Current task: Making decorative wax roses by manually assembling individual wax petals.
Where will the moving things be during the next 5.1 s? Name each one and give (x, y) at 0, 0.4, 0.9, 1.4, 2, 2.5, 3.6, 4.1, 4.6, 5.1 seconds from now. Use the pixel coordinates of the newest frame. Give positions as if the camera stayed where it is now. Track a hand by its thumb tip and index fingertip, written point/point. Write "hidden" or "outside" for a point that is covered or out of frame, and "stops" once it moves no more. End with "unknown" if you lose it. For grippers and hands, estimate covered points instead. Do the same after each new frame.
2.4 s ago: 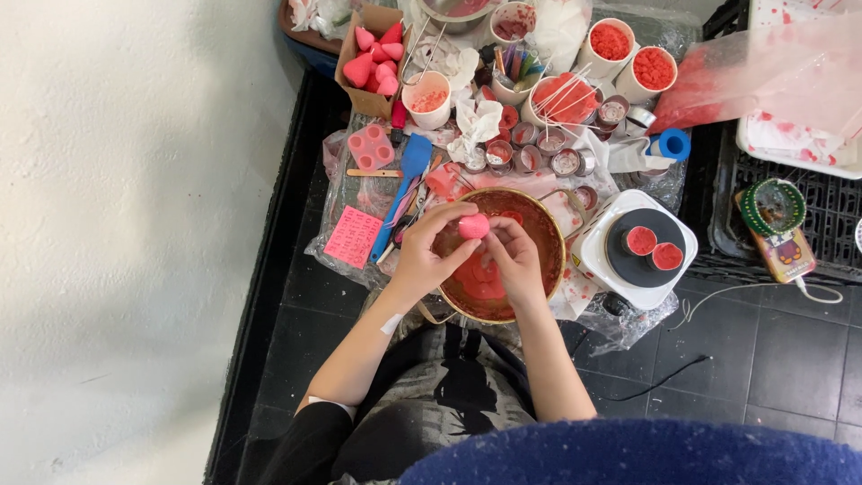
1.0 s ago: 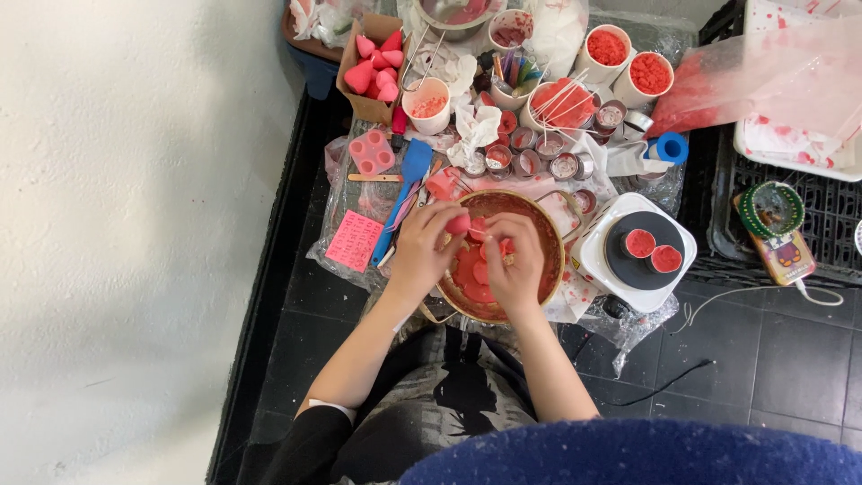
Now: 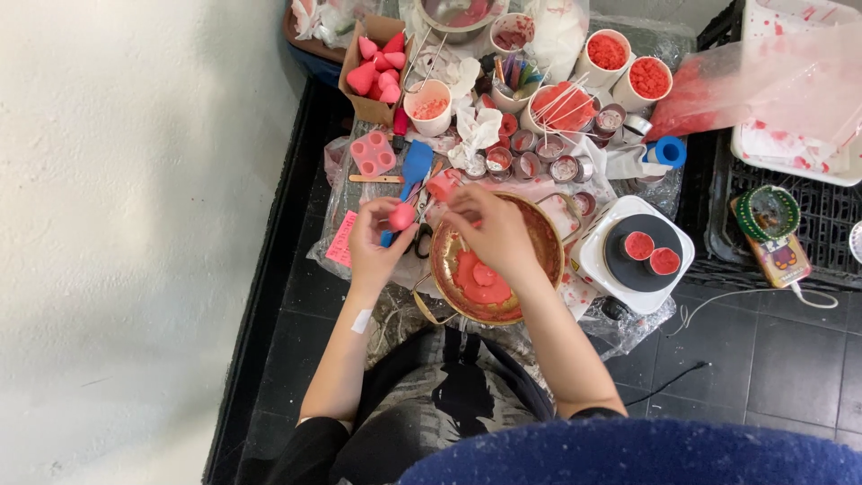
pink wax cone: (401, 216) (367, 213) (361, 210) (414, 215) stops
long white wick with metal tab: hidden hidden hidden hidden hidden hidden hidden hidden (556, 77) (582, 101)
short white wick pieces: (434, 205) (405, 181) (419, 177) stops
left hand: (416, 228)/(395, 208) (379, 222)/(359, 204) (362, 215)/(358, 198) (403, 212)/(414, 199) (414, 207)/(423, 194) (415, 209)/(421, 195) (411, 210)/(415, 195) (413, 213)/(415, 196) stops
right hand: (445, 215)/(453, 202) (405, 182)/(416, 178) (444, 151)/(450, 145) (531, 123)/(539, 114) (570, 112)/(579, 107) (494, 148)/(499, 134) (553, 78)/(577, 76) (533, 92)/(545, 94) (547, 77)/(555, 77) (560, 105)/(587, 98)

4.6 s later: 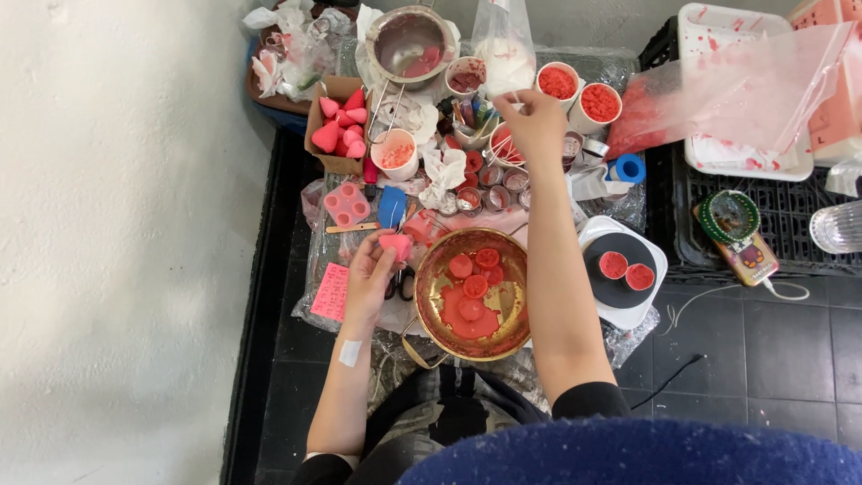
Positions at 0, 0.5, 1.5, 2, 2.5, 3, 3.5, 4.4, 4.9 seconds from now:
pink wax cone: (396, 247) (396, 248) (420, 251) (438, 261) (443, 264) (449, 267) (430, 257) (438, 258) (448, 260)
long white wick with metal tab: (509, 104) (536, 124) (445, 267) (465, 275) (465, 267) (468, 266) (457, 261) (438, 259) (418, 254)
left hand: (393, 249)/(394, 232) (393, 252)/(394, 234) (426, 262)/(418, 237) (446, 276)/(436, 243) (451, 281)/(441, 251) (457, 285)/(449, 254) (441, 271)/(428, 242) (448, 272)/(437, 244) (455, 278)/(447, 250)
right hand: (500, 105)/(508, 104) (517, 130)/(540, 120) (455, 276)/(455, 267) (458, 278)/(464, 265) (462, 275)/(461, 270) (465, 273)/(461, 268) (466, 270)/(464, 259) stops

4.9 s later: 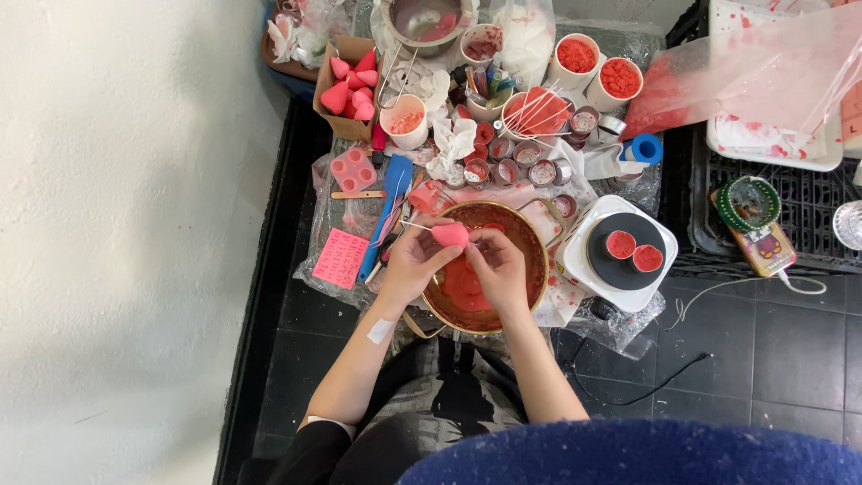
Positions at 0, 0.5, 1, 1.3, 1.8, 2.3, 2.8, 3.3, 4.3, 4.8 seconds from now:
pink wax cone: (450, 234) (444, 231) (447, 233) (447, 232) (450, 234) (454, 233) (459, 236) (457, 238) (417, 234) (324, 246)
long white wick with metal tab: (420, 226) (412, 223) (413, 222) (415, 217) (417, 218) (415, 217) (423, 228) (424, 225) (381, 232) hidden
left hand: (456, 252)/(449, 223) (449, 246)/(443, 218) (450, 248)/(448, 221) (443, 241)/(445, 215) (446, 242)/(440, 210) (428, 225)/(447, 217) (435, 232)/(443, 226) (413, 225)/(424, 214) (412, 245)/(405, 223) (340, 248)/(329, 230)
right hand: (468, 246)/(468, 237) (470, 248)/(469, 232) (464, 251)/(468, 236) (465, 253)/(470, 234) (453, 258)/(463, 222) (457, 254)/(466, 221) (459, 255)/(467, 222) (458, 257)/(466, 223) (440, 260)/(455, 219) (446, 259)/(451, 231)

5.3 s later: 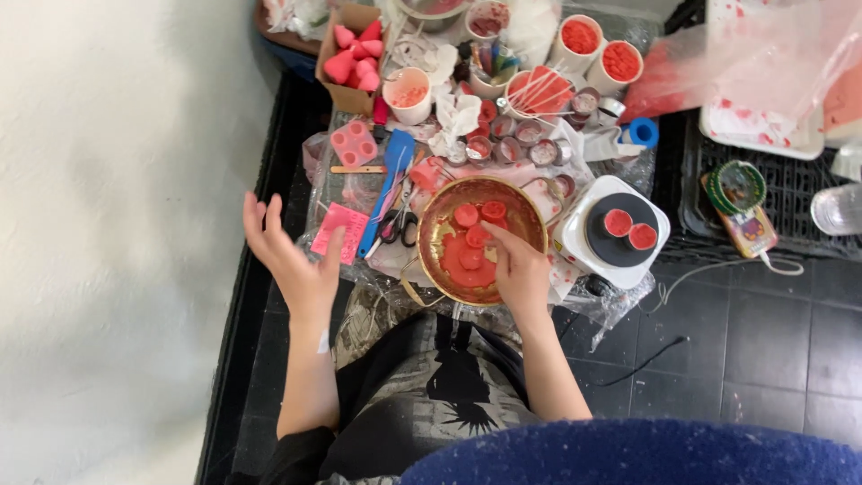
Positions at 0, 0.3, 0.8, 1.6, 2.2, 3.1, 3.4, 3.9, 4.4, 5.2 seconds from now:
short white wick pieces: (400, 158) (400, 158) (400, 158) (400, 158) (400, 158) (405, 170) (402, 174) (400, 159) (394, 141) (392, 144)
left hand: (349, 225)/(283, 195) (430, 261)/(426, 239) (438, 263)/(435, 245) (438, 263)/(437, 250) (402, 222)/(399, 202) (396, 185)/(391, 176) (397, 191)/(387, 180) (392, 168)/(388, 166) (394, 158)/(387, 155) (399, 164)/(388, 173)
right hand: (497, 241)/(488, 221) (496, 245)/(492, 230) (490, 252)/(491, 241) (516, 240)/(514, 215) (484, 261)/(490, 251) (488, 259)/(493, 256) (487, 258)/(491, 254) (482, 248)/(486, 244) (430, 155)/(432, 152) (438, 140)/(438, 143)

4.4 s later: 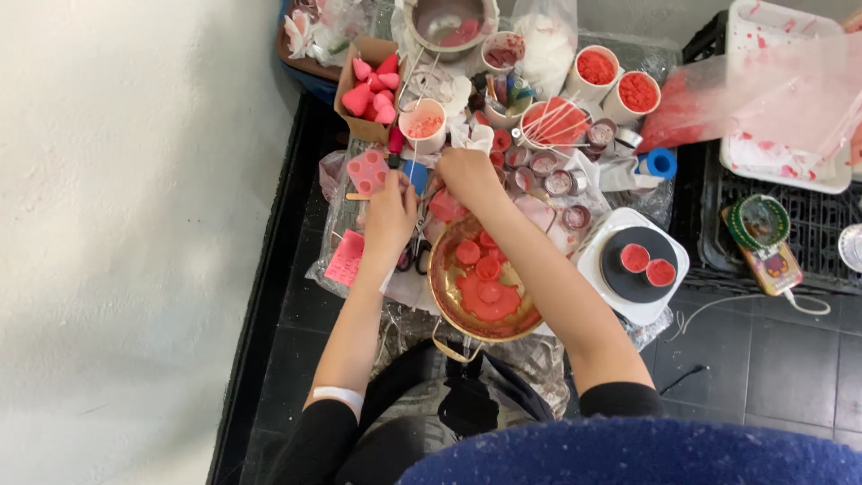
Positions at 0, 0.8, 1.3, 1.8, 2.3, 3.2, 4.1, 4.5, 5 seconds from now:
short white wick pieces: (411, 171) (407, 172) (403, 172) (397, 172) (394, 175) (399, 175) (371, 172) stops
crumpled white tissue: (471, 137) (470, 135) hidden hidden hidden (437, 164) stops
left hand: (411, 188)/(404, 184) (415, 193)/(403, 201) (409, 180)/(417, 172) (397, 187)/(405, 208) (392, 188)/(400, 205) (398, 189)/(407, 190) (378, 186)/(385, 187) (386, 193)/(389, 199) (386, 194)/(389, 197)
right hand: (445, 182)/(447, 180) (453, 168)/(454, 171) (426, 180)/(430, 169) (424, 172)/(424, 167) (439, 170)/(437, 168) (411, 179)/(410, 181) (429, 147)/(424, 137) (422, 134)/(414, 125) (407, 115)/(403, 99)

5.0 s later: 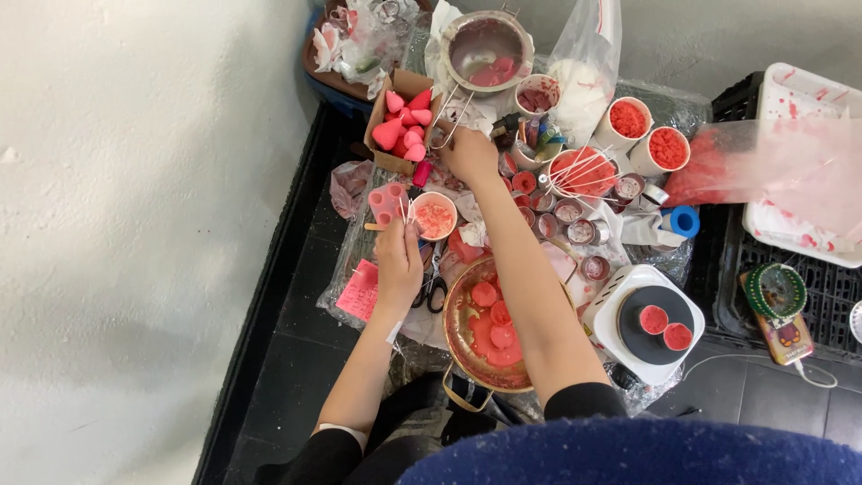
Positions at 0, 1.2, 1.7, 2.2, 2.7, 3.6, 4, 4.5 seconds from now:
short white wick pieces: (405, 210) (431, 180) (447, 203) (443, 231) (445, 228) (415, 208) (409, 217) (415, 211)
paper cup of pale pink wax flakes: (432, 217) (451, 188) stops
left hand: (412, 228)/(414, 230) (434, 195)/(431, 202) (442, 216)/(454, 221) (439, 245)/(439, 265) (438, 246)/(447, 261) (430, 258)/(437, 250) (433, 263)/(433, 258) (435, 264)/(436, 259)
right hand: (438, 141)/(436, 123) (494, 124)/(500, 121) (466, 195)/(470, 191) (444, 233)/(435, 228) (445, 228)/(446, 229) (436, 210)/(437, 201) (423, 215)/(423, 211) (419, 218)/(422, 197)

